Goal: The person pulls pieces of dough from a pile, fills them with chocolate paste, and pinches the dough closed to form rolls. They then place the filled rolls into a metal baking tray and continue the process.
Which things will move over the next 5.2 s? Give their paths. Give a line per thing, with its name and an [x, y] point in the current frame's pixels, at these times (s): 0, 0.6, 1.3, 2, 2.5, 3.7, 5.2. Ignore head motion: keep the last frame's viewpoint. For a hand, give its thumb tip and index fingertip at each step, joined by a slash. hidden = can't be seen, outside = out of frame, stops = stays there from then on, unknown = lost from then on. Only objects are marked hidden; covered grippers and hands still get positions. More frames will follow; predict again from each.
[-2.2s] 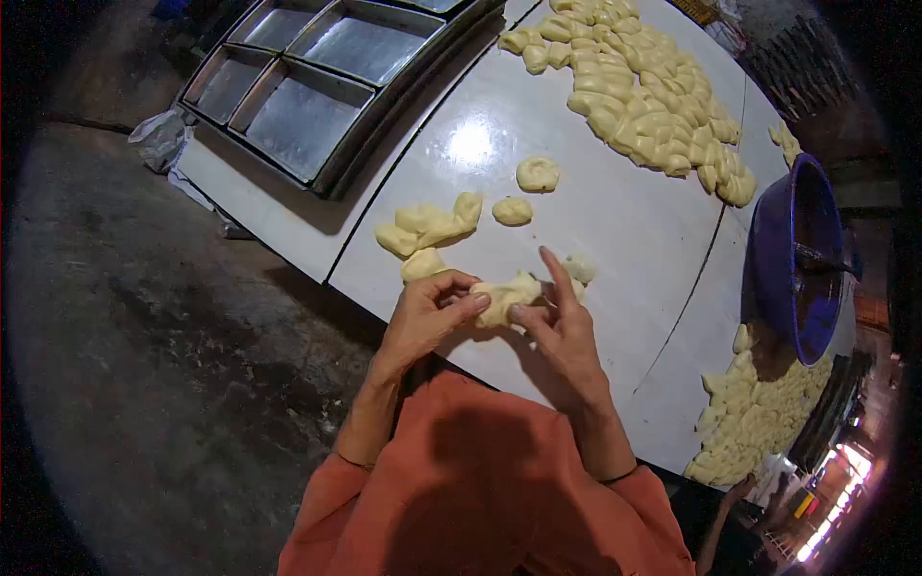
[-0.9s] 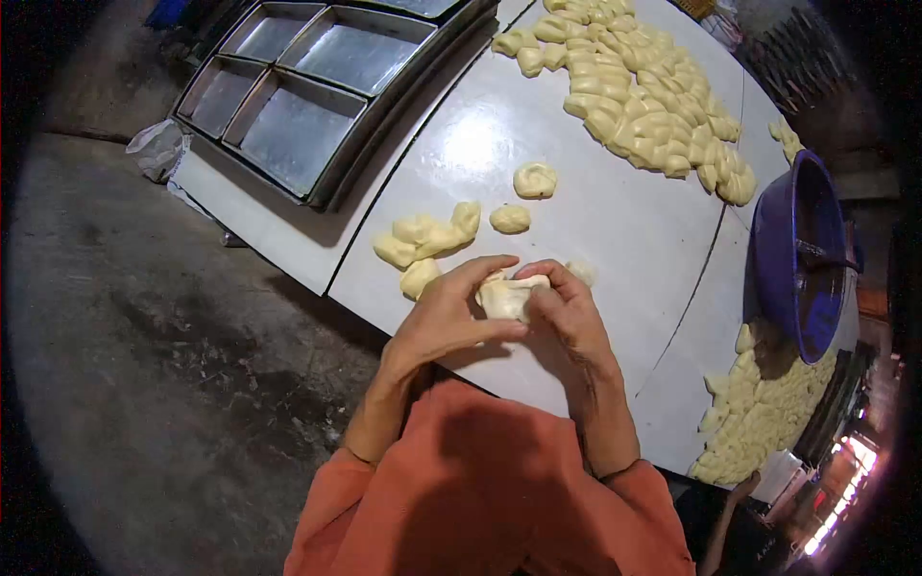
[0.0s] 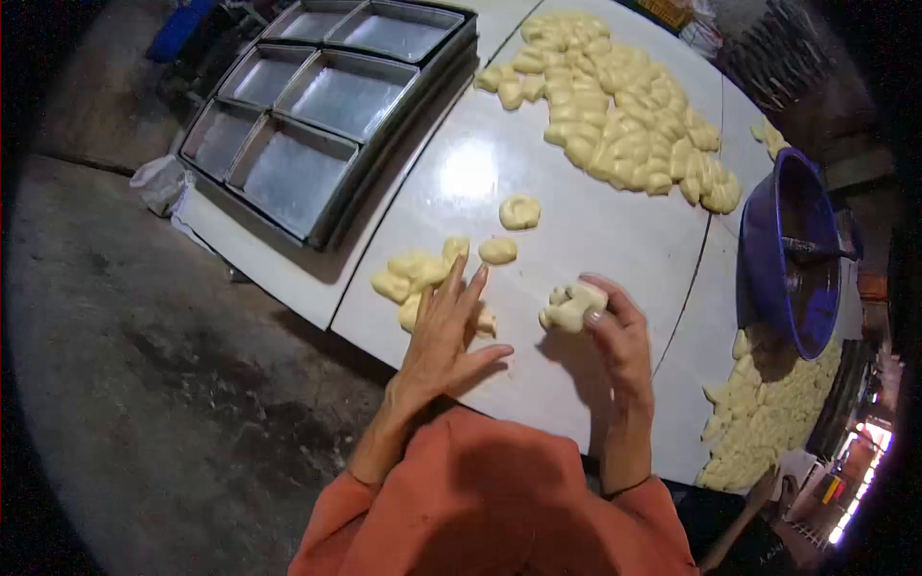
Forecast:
pale dough piece: [579, 305] [559, 301] [787, 248] [743, 256] [704, 263] [587, 270] [562, 322]
left hand: [510, 351]/[483, 267] [559, 298]/[546, 260] [567, 312]/[570, 279] [560, 314]/[564, 291] [664, 273]/[671, 270] [589, 276]/[590, 264] [458, 326]/[443, 287]
right hand: [593, 305]/[585, 278] [557, 315]/[561, 300] [817, 239]/[810, 233] [766, 242]/[760, 239] [743, 230]/[726, 222] [592, 292]/[596, 270] [478, 320]/[487, 302]

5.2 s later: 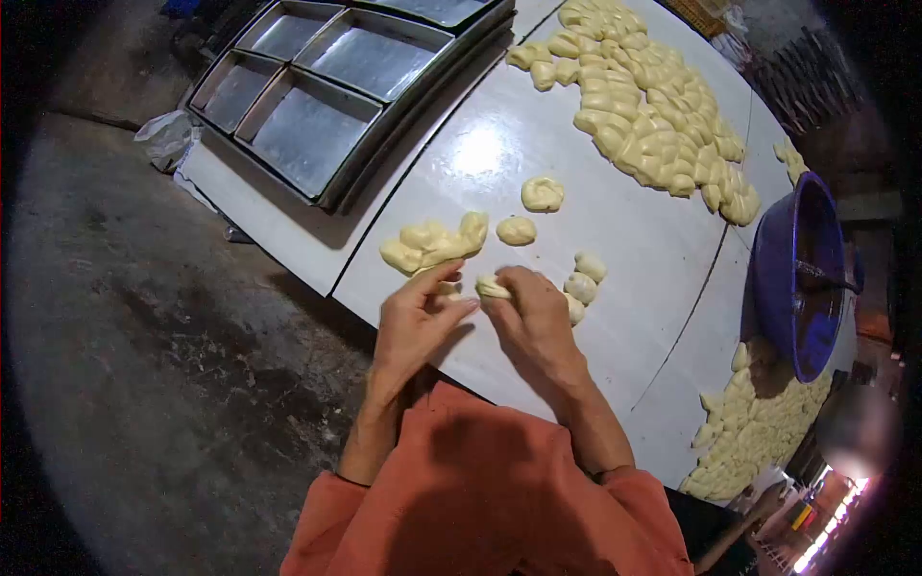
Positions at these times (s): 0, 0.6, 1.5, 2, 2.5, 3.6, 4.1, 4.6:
pale dough piece: [493, 289] [527, 293] [808, 282] [800, 283] [791, 284] [593, 283] [603, 276] [600, 300]
left hand: [470, 305]/[457, 262] [505, 285]/[511, 272] [607, 299]/[605, 274] [587, 304]/[588, 286] [655, 303]/[655, 286] [604, 248]/[608, 257] [601, 278]/[611, 268] [607, 298]/[608, 294]
right hand: [492, 301]/[503, 283] [542, 292]/[545, 282] [836, 281]/[831, 275] [769, 270]/[766, 260] [820, 262]/[815, 261] [608, 283]/[600, 271] [613, 288]/[629, 271] [617, 292]/[621, 279]

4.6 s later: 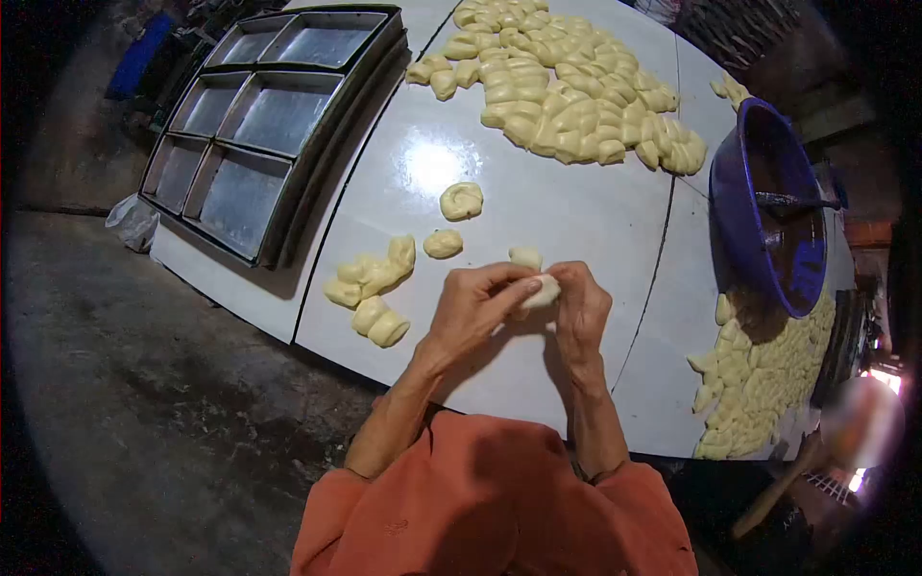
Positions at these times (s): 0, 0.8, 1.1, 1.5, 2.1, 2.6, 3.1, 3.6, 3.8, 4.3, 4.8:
pale dough piece: [540, 291] [552, 314] stops
pale dough piece: [389, 328] [389, 328] [376, 330] [496, 329] [497, 311] [585, 314] [758, 194] [744, 210] [775, 211] [600, 246] [559, 260]
left hand: [533, 289]/[538, 284] [351, 310]/[349, 299] [358, 322]/[356, 308] [368, 317]/[366, 306] [478, 336]/[472, 302] [626, 354]/[587, 234] [538, 285]/[538, 260] [554, 312]/[553, 289] [572, 296]/[574, 272] [572, 236]/[581, 244] [557, 244]/[561, 237]
right hand: [544, 280]/[550, 266] [488, 335]/[495, 314] [383, 342]/[370, 314] [500, 316]/[480, 302] [500, 314]/[506, 293] [615, 299]/[600, 281] [757, 187]/[756, 185] [745, 202]/[741, 199] [789, 187]/[782, 187] [632, 245]/[626, 221] [566, 255]/[560, 252]

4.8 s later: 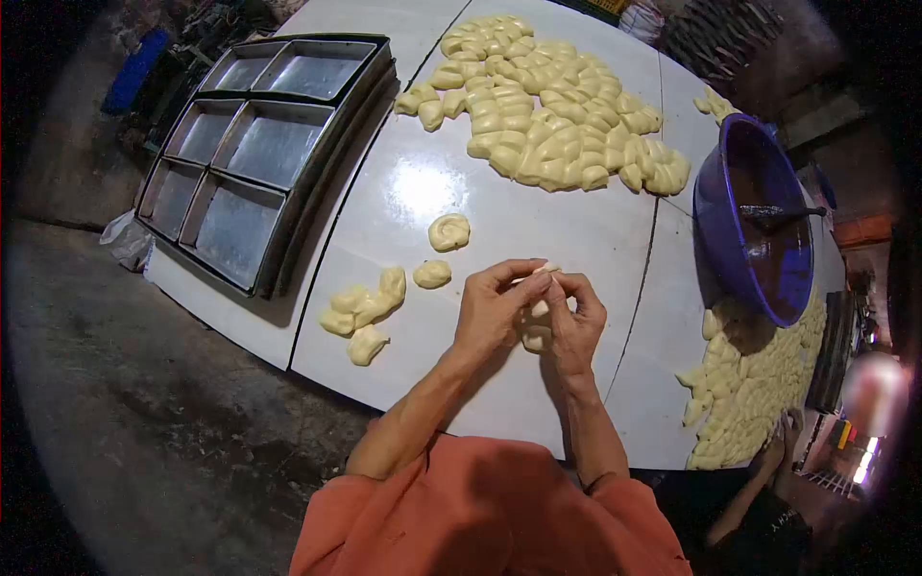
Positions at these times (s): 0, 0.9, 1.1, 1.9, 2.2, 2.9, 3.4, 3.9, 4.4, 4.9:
pale dough piece: [543, 288] [548, 305] [545, 309] stops
pale dough piece: [366, 344] [366, 344] [366, 344] [370, 342] [379, 353] [475, 371] [505, 333] [575, 328] [743, 212] [711, 229]
left hand: [541, 274]/[545, 266] [551, 310]/[558, 297] [550, 300]/[550, 291] [373, 347]/[355, 334] [380, 352]/[374, 348] [461, 378]/[461, 363] [491, 336]/[475, 293] [610, 360]/[579, 266] [540, 312]/[538, 295] [538, 322]/[539, 306]
right hand: [549, 284]/[544, 281] [555, 289]/[562, 298] [558, 285]/[557, 293] [559, 317]/[568, 291] [486, 350]/[490, 325] [479, 367]/[481, 344] [502, 342]/[511, 314] [606, 310]/[590, 294] [738, 216]/[743, 207] [717, 238]/[713, 227]

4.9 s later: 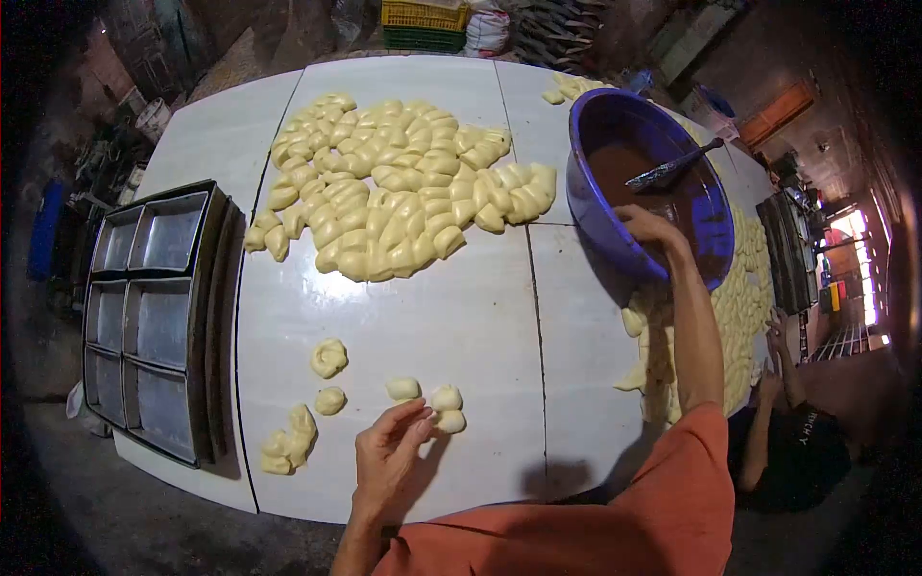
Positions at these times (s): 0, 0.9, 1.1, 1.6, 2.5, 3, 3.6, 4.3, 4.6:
pale dough piece: [589, 240] [448, 389] [427, 399] [404, 396] [402, 417] [420, 418] [422, 409] [439, 385] [438, 387]
left hand: [425, 424]/[424, 406] [412, 390]/[432, 383] [395, 393]/[415, 385] [393, 407]/[402, 387] [386, 392]/[404, 385] [410, 415]/[425, 398] [407, 406]/[418, 395] [383, 401]/[379, 373] [405, 403]/[404, 385]
right hand: [607, 234]/[600, 223] [459, 386]/[454, 361] [432, 423]/[431, 374] [405, 415]/[401, 385] [406, 433]/[399, 410] [421, 413]/[425, 397] [425, 397]/[431, 385] [452, 382]/[443, 374] [448, 389]/[443, 371]

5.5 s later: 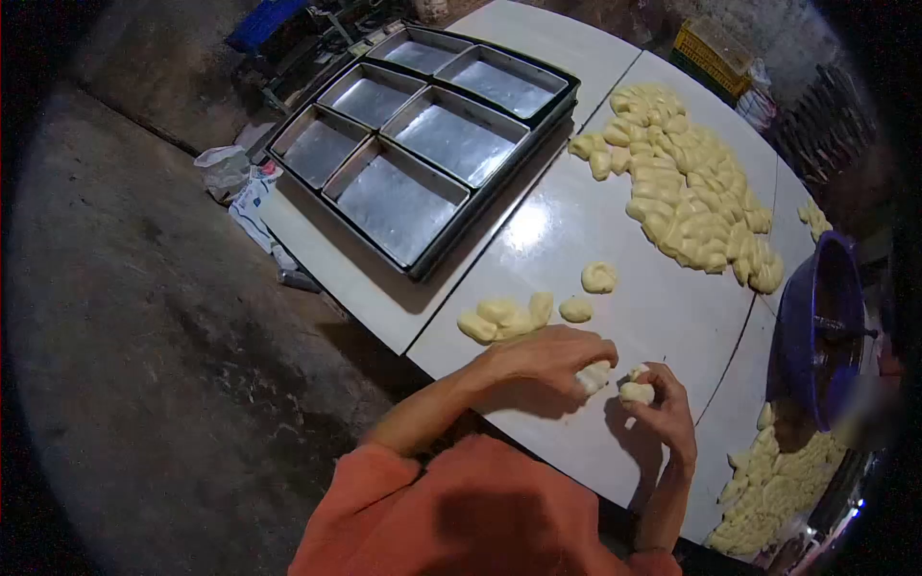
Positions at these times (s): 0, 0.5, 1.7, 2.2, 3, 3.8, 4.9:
filled dough roll: [602, 367] [371, 155] [383, 169] stops
filled dough roll: [594, 376] [369, 169] [374, 183] stops
pale dough piece: [586, 384] [359, 181] [361, 197] stops
pale dough piece: [635, 393] [395, 215] [386, 221] stops
pale dough piece: [634, 383] [404, 203] stops
pale dough piece: [638, 373] [411, 187] stops
pale dough piece: [540, 307] hidden [532, 318] [537, 342] [606, 392] [587, 366] [586, 363]
left hand: [585, 393]/[609, 359] [352, 191]/[386, 137] [439, 296]/[456, 263] [518, 329]/[516, 319] [532, 336]/[546, 322] [569, 377]/[574, 361] [581, 360]/[585, 337]
right hand: [628, 406]/[636, 385] [384, 218]/[395, 189] [524, 315]/[540, 301] [522, 342]/[535, 329] [590, 392]/[603, 386] [592, 370]/[597, 359] [601, 353]/[602, 343]

